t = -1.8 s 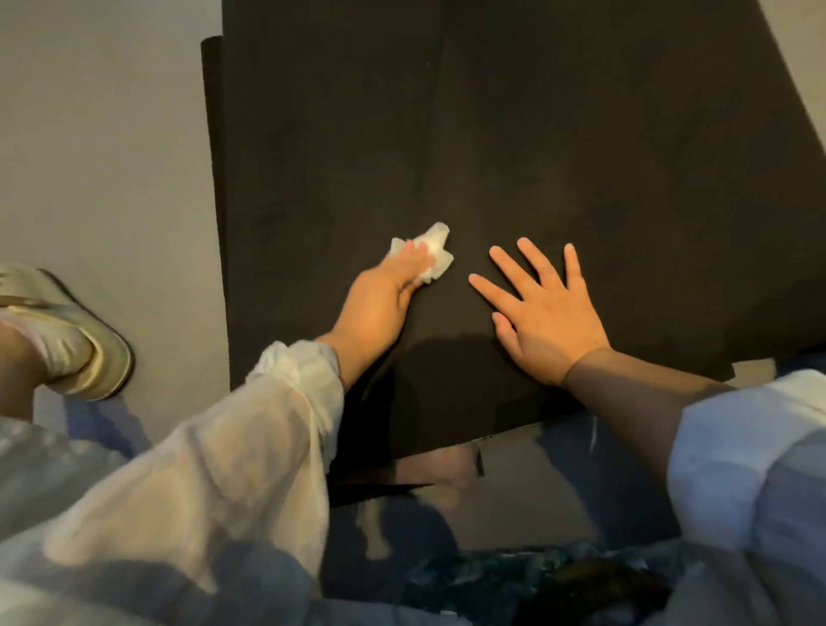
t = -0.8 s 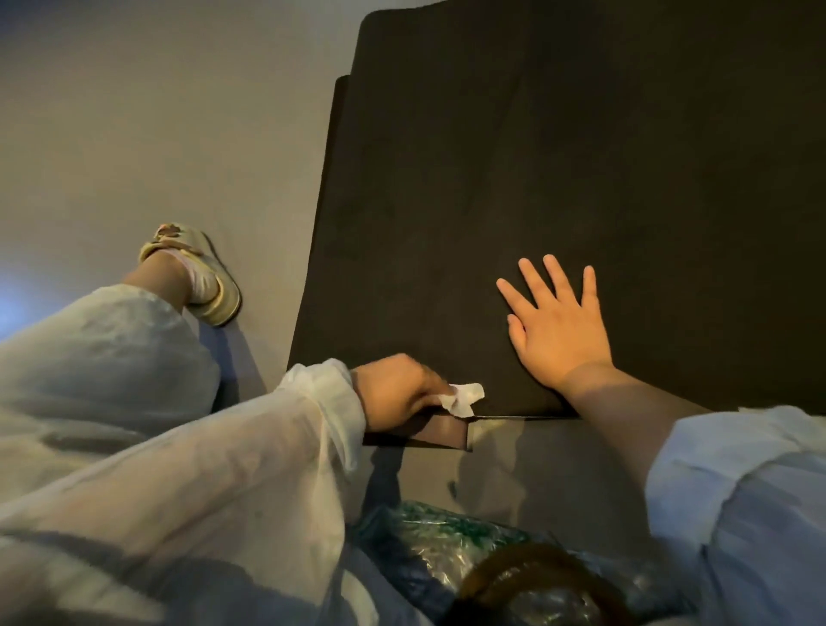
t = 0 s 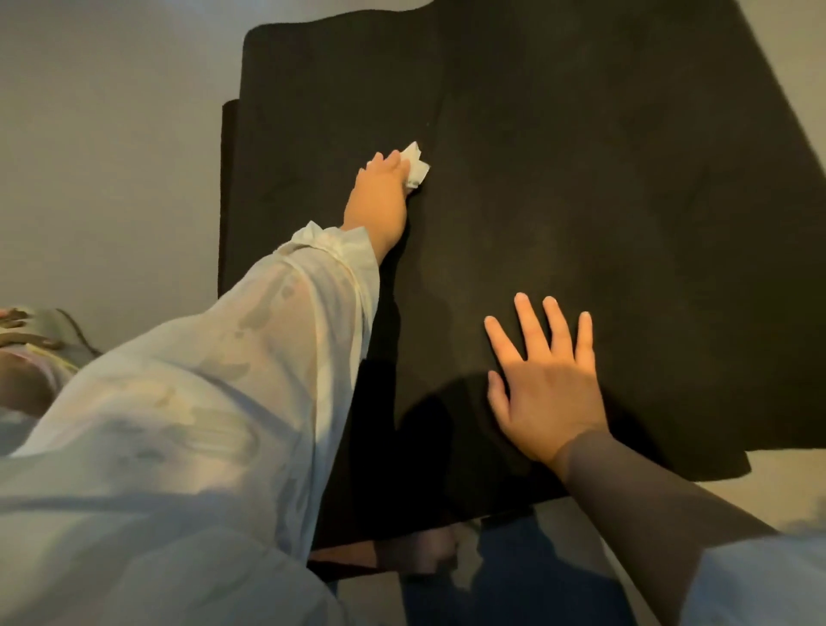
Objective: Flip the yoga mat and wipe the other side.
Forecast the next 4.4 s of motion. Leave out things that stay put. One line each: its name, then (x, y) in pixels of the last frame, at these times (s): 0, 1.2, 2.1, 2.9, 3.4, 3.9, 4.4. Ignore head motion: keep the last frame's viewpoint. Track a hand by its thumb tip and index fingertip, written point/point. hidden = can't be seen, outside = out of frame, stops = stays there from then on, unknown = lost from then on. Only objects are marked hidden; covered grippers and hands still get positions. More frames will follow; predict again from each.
white wet wipe: (408, 167) (474, 458) (415, 149) (483, 253) (513, 395) (479, 441) (445, 232)
left hand: (396, 180)/(401, 154) (441, 477)/(480, 432) (402, 158)/(415, 148) (490, 271)/(496, 242) (515, 436)/(533, 392) (463, 440)/(479, 416) (423, 243)/(435, 232)
right hand: (494, 372)/(498, 321) (522, 385)/(507, 340) (577, 373)/(577, 322) (578, 369)/(575, 312) (606, 340)/(651, 286) (618, 420)/(651, 368) (591, 358)/(594, 301)

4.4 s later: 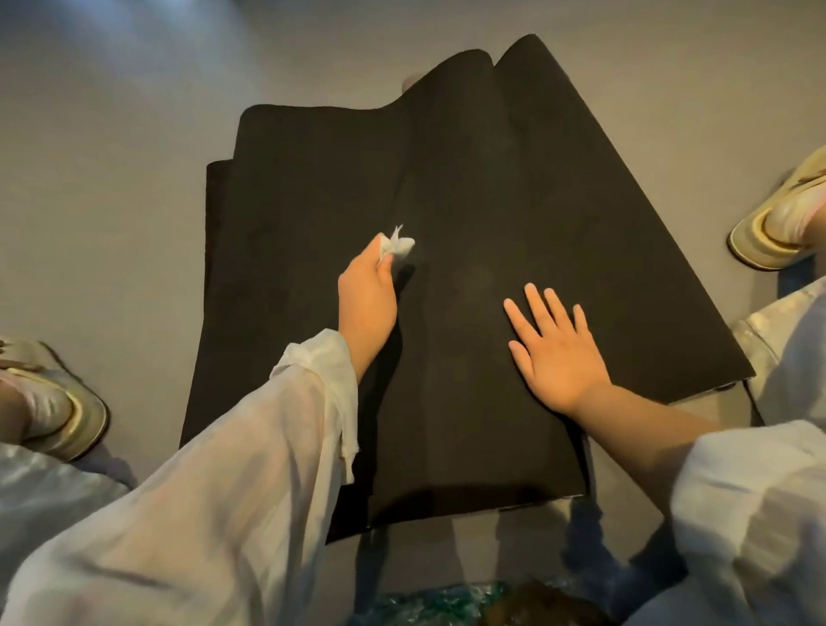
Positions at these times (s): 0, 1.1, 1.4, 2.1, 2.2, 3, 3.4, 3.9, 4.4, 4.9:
white wet wipe: (396, 245) (468, 379) (476, 433) (482, 318) (489, 271) (477, 239) (488, 332) (500, 462) (505, 227) (523, 387)
left hand: (380, 253)/(389, 247) (474, 400)/(478, 362) (457, 450)/(485, 416) (468, 419)/(443, 318) (457, 431)/(449, 333) (454, 432)/(455, 340) (454, 429)/(452, 337) stops
right hand: (513, 338)/(510, 297) (508, 341)/(506, 301) (513, 354)/(501, 310) (512, 330)/(494, 320) (518, 285)/(493, 280) (478, 252)/(468, 233) (491, 345)/(472, 332) (522, 480)/(493, 466) (495, 245)/(495, 208) (530, 404)/(495, 372)

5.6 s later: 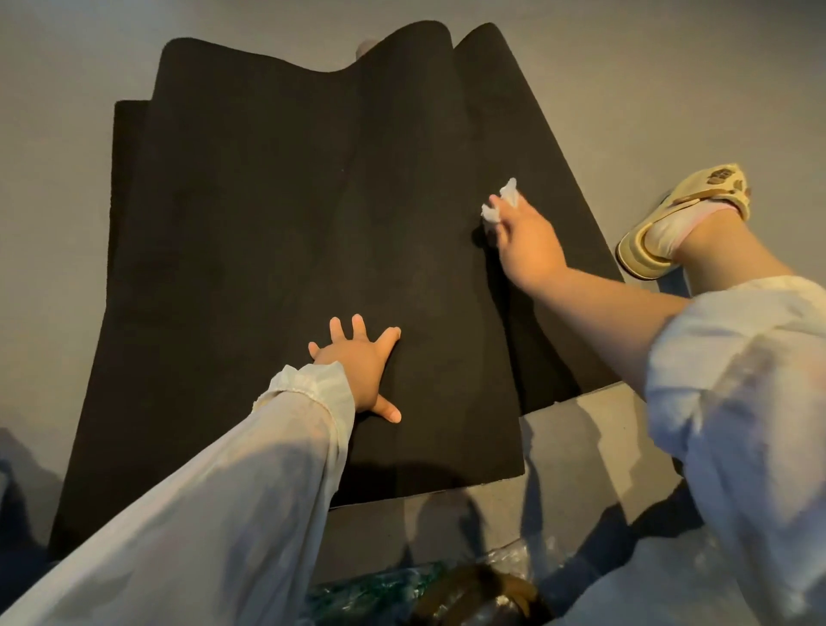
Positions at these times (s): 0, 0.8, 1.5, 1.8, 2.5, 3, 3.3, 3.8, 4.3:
white wet wipe: (501, 204) (490, 335) (471, 403) (356, 400) (242, 327) (190, 199) (153, 166) (150, 263) (142, 408)
black folded yoga mat: (329, 271) (329, 271) (329, 271) (361, 280) (367, 270) (340, 279) (334, 273) (339, 272) (351, 280)
left hand: (398, 421)/(395, 325) (398, 419)/(395, 325) (401, 354)/(366, 314) (365, 269)/(356, 298) (125, 346)/(125, 337) (132, 365)/(93, 324) (142, 375)/(91, 333) (145, 376)/(92, 332) (92, 388)/(82, 323)
right hand: (499, 222)/(492, 195) (493, 353)/(477, 329) (469, 448)/(446, 387) (370, 446)/(329, 389) (230, 367)/(225, 299) (208, 229)/(180, 175) (158, 173)/(148, 145) (142, 289)/(117, 267) (138, 447)/(103, 424)

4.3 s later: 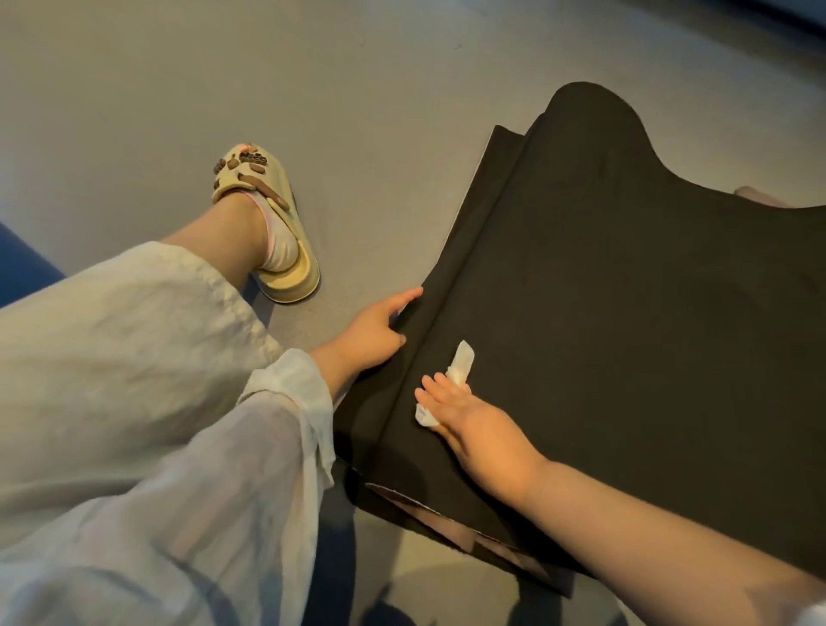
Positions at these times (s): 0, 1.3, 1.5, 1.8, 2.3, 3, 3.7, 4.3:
white wet wipe: (444, 383) (504, 253) (494, 281) (429, 396) (484, 351) (541, 269) (502, 441) (513, 427)
black folded yoga mat: (639, 381) (646, 362) stops
left hand: (401, 336)/(422, 284) (487, 266)/(509, 231) (469, 287)/(498, 268) (401, 409)/(441, 379) (464, 320)/(477, 325) (521, 275)/(554, 237) (464, 480)/(527, 449) (529, 401)/(543, 369)
right hand: (428, 413)/(409, 374) (516, 385)/(523, 344) (516, 385)/(525, 345) (513, 382)/(522, 343) (603, 390)/(609, 355) (620, 427)/(629, 389) (618, 422)/(624, 386) (627, 426)/(627, 387)

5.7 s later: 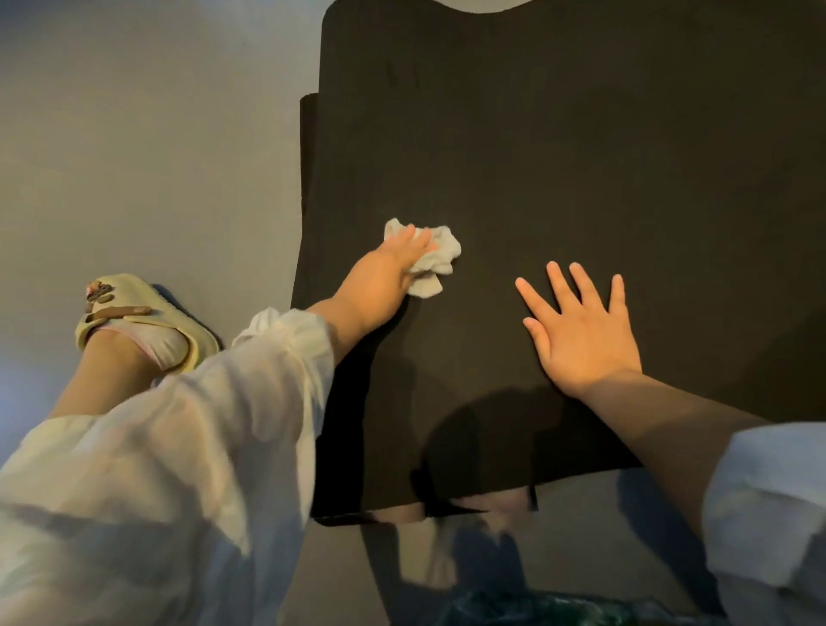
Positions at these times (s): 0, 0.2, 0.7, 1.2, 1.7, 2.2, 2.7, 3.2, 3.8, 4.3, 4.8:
white wet wipe: (427, 253) (446, 362) (472, 437) (445, 163) (446, 153) (501, 300) (546, 432) (552, 197) (507, 164) (549, 269) (601, 425)
left hand: (423, 260)/(454, 249) (432, 370)/(454, 342) (452, 434)/(471, 440) (432, 164)/(446, 168) (445, 176)/(447, 138) (490, 316)/(506, 287) (547, 459)/(566, 432) (554, 204)/(555, 228) (494, 188)/(508, 154) (532, 290)/(558, 249) (594, 450)/(606, 402)
right hand: (530, 316)/(524, 272) (531, 316)/(525, 272) (539, 319)/(532, 290) (590, 329)/(586, 282) (588, 328)/(588, 279) (587, 328)/(583, 284) (592, 320)/(582, 287) (691, 338)/(681, 304) (687, 340)/(682, 305) (688, 338)/(679, 291) (685, 364)/(688, 306)

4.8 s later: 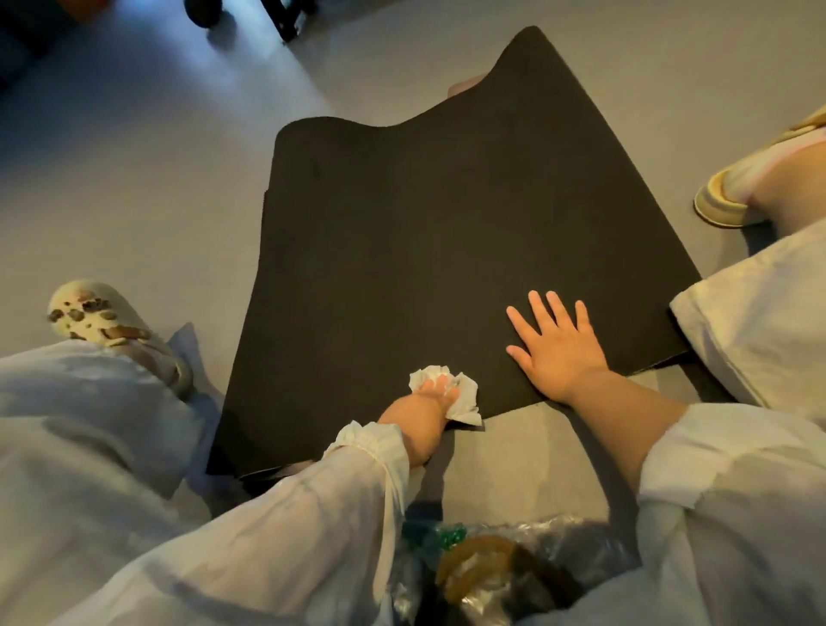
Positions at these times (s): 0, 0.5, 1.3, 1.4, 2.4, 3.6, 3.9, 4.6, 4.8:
white wet wipe: (448, 392) (426, 282) (414, 219) (413, 220) (464, 373) (458, 288) (465, 326) (437, 226) (453, 241)
left hand: (438, 409)/(456, 376) (424, 273)/(444, 292) (420, 229)/(408, 207) (410, 238)/(408, 210) (461, 387)/(487, 375) (437, 292)/(459, 288) (489, 344)/(494, 317) (461, 250)/(422, 223) (440, 253)/(447, 223)
right hand: (507, 342)/(509, 302) (536, 300)/(536, 274) (548, 302)/(557, 269) (549, 303)/(559, 271) (539, 340)/(555, 301) (629, 402)/(563, 356) (535, 372)/(550, 347) (552, 319)/(570, 305) (554, 324)/(563, 294)

